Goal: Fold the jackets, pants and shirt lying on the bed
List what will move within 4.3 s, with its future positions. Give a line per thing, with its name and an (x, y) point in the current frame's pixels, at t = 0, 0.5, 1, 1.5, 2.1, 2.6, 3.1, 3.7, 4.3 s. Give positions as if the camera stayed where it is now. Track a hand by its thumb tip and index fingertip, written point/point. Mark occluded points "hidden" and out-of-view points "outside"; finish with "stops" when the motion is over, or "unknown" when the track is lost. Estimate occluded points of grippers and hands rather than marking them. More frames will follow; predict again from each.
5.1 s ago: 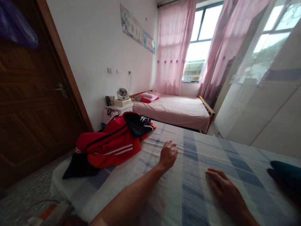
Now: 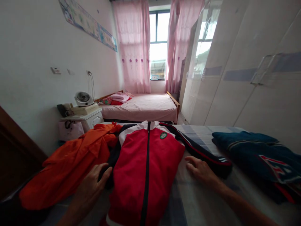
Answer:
red, white and black track jacket: (147, 169) (147, 169) (150, 167) (164, 177) (160, 166) (168, 157) (169, 167) (170, 174) (172, 194)
left hand: (111, 169)/(110, 167) (123, 183)/(127, 177) (123, 167)/(126, 169) (116, 154)/(116, 151) (133, 140)/(131, 136) (140, 120)/(138, 114) (124, 173)/(123, 171) (142, 182)/(146, 179) (100, 201)/(115, 190)
right hand: (187, 164)/(183, 161) (170, 150)/(167, 145) (175, 134)/(178, 132) (208, 145)/(207, 144) (178, 145)/(178, 140) (196, 124)/(199, 117) (232, 177)/(228, 178) (219, 191)/(211, 180) (244, 208)/(230, 194)

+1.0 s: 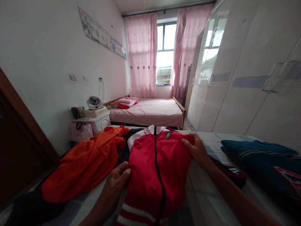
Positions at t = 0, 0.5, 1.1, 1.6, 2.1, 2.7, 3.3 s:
red, white and black track jacket: (158, 171) (171, 182) (166, 171) (174, 162) (176, 172) (177, 179) (179, 200)
left hand: (134, 168)/(135, 171) (126, 156)/(125, 152) (140, 143)/(137, 139) (147, 124)/(146, 118) (132, 175)/(130, 172) (150, 184)/(153, 182) (112, 198)/(124, 190)
right hand: (182, 139)/(185, 137) (217, 152)/(216, 151) (185, 151)/(185, 146) (203, 130)/(206, 123) (243, 187)/(239, 189) (229, 201)/(220, 189) (257, 220)/(241, 205)

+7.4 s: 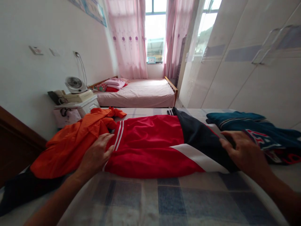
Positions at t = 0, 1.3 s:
left hand: (116, 146)/(117, 136) (139, 137)/(140, 133)
right hand: (219, 141)/(217, 135) (178, 141)/(175, 138)

